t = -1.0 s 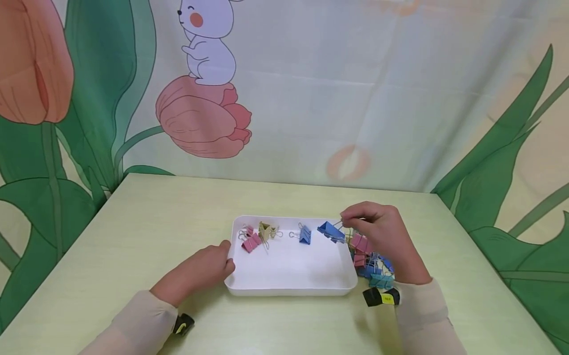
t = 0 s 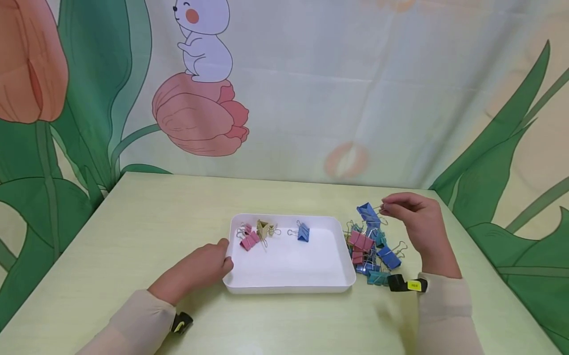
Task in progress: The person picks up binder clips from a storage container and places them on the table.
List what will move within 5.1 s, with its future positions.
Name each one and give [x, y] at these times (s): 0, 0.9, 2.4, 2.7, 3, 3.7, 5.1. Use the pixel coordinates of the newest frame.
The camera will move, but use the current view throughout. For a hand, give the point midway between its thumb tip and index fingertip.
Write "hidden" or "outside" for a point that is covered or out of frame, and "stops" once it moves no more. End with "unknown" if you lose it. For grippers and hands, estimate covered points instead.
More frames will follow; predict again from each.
large blue binder clip: [368, 214] [386, 222] [383, 241] stops
right hand: [368, 200] [381, 208] [380, 217] [378, 214] [375, 210] [355, 203] [308, 215]

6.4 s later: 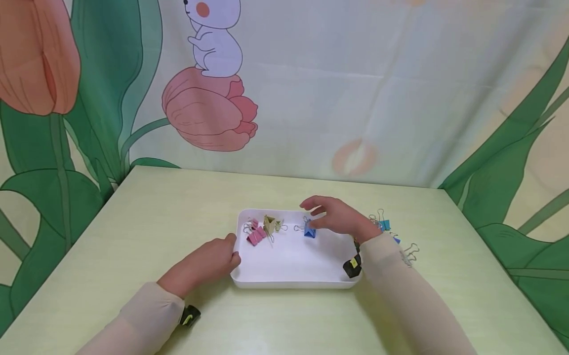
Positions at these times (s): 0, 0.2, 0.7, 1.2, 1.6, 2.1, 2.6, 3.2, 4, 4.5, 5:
blue binder clip: [309, 229] [309, 229] [310, 232] [308, 233] [303, 229] [305, 229] [317, 227] [338, 226] [366, 216] [391, 207] [404, 212]
right hand: [296, 212] [294, 215] [294, 218] [294, 217] [293, 214] [298, 212] [310, 211] [331, 210] [360, 203] [383, 196] [393, 201]

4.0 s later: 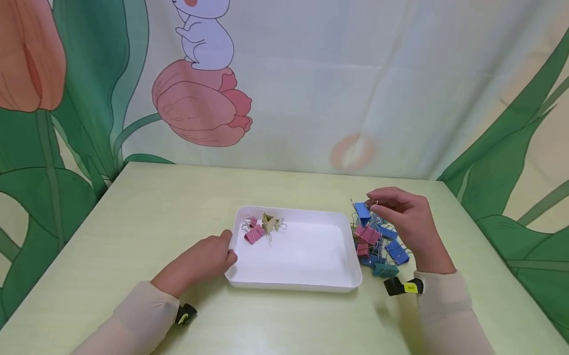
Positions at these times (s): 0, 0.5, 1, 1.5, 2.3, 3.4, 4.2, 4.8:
blue binder clip: [362, 212] [388, 202] [402, 208] [401, 227] [390, 235] stops
right hand: [356, 199] [380, 191] [390, 196] [385, 210] [377, 217] [377, 208] [366, 201] [351, 205]

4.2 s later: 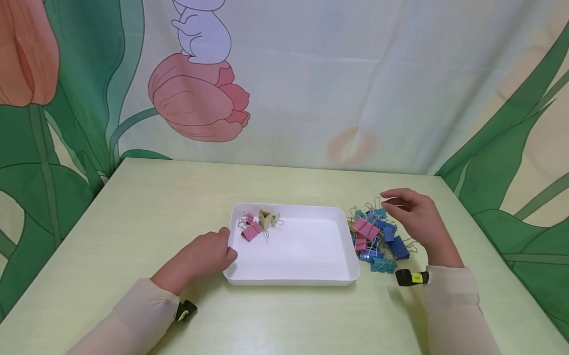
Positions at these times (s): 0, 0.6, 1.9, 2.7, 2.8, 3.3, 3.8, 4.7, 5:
right hand: [365, 198] [349, 201] [325, 202] [306, 195] unknown

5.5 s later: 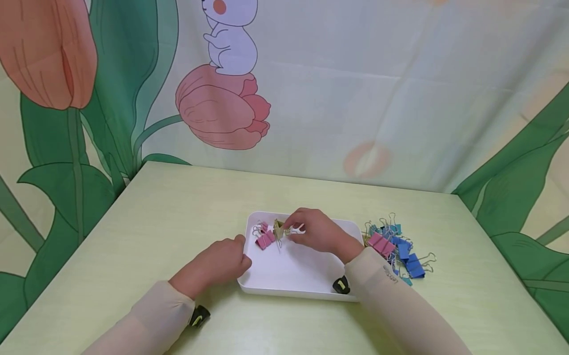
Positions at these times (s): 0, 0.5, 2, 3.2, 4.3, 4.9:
large yellow binder clip: [280, 229] [280, 228] [288, 224] [311, 207] [350, 199] [375, 199]
right hand: [280, 228] [282, 228] [294, 219] [317, 206] [353, 201] [375, 201]

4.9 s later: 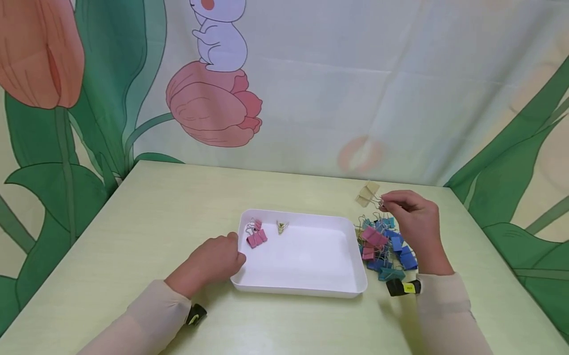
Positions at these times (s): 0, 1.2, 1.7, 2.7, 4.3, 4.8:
large yellow binder clip: [367, 193] [403, 188] [405, 198] [395, 227] [392, 233] [392, 233]
right hand: [367, 196] [396, 193] [399, 197] [391, 211] stops

